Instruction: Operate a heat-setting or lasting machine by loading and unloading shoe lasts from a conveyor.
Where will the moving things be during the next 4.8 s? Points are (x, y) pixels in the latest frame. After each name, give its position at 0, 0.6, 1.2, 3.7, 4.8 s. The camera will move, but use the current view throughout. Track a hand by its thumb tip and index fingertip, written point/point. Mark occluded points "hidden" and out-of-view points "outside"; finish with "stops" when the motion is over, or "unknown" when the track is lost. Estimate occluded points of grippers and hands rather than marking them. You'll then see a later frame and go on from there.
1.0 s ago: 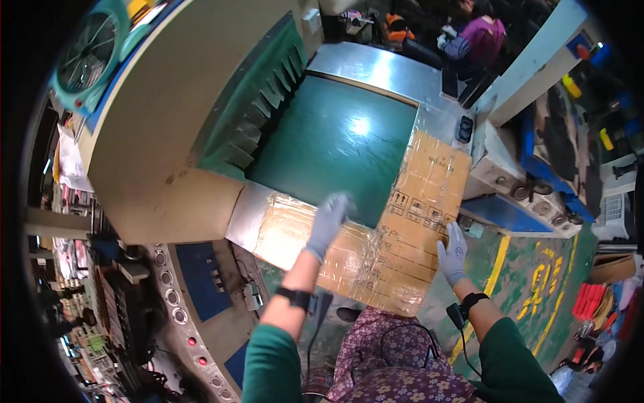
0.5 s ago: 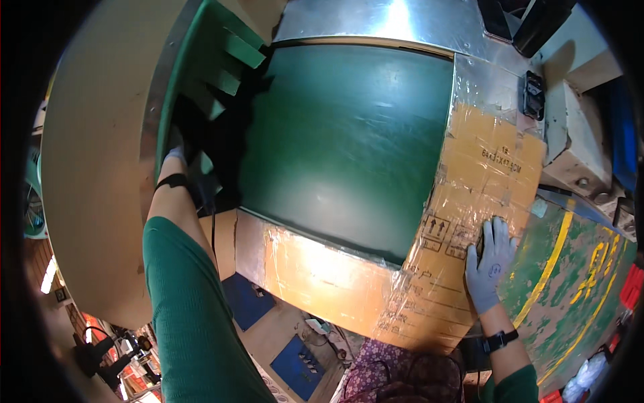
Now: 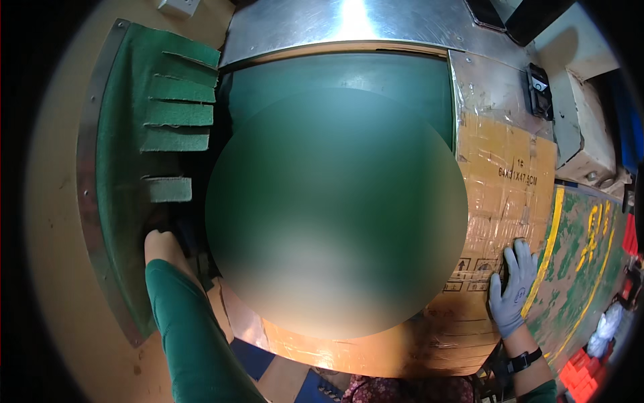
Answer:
black shoe on a last: hidden (244, 172) outside outside outside
left hand: (175, 190)/(175, 196) (241, 182)/(244, 183) outside outside outside
right hand: (498, 277)/(511, 249) (494, 269)/(507, 244) outside/(373, 395) (150, 383)/(148, 376) (261, 373)/(264, 371)

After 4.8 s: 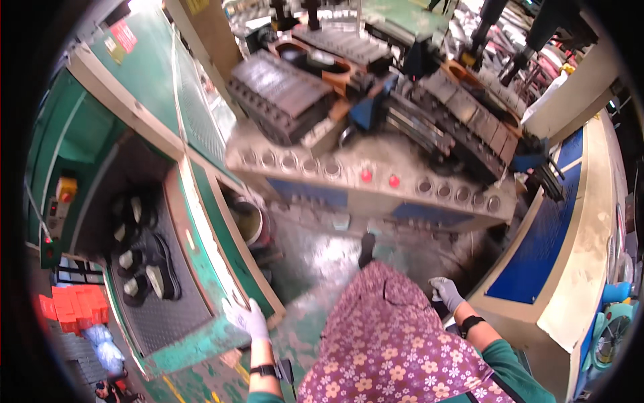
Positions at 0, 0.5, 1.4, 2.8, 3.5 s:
black shoe on a last: (316, 60) (316, 60) (309, 69) (174, 235) (155, 309)
left hand: (251, 303)/(227, 293) (225, 244)/(198, 238) (231, 251)/(202, 242) (170, 251)/(178, 231) (141, 319)/(144, 307)
right hand: (431, 281)/(428, 282) (331, 121)/(329, 114) (314, 79)/(321, 73) (206, 252)/(191, 209) (258, 335)/(252, 312)

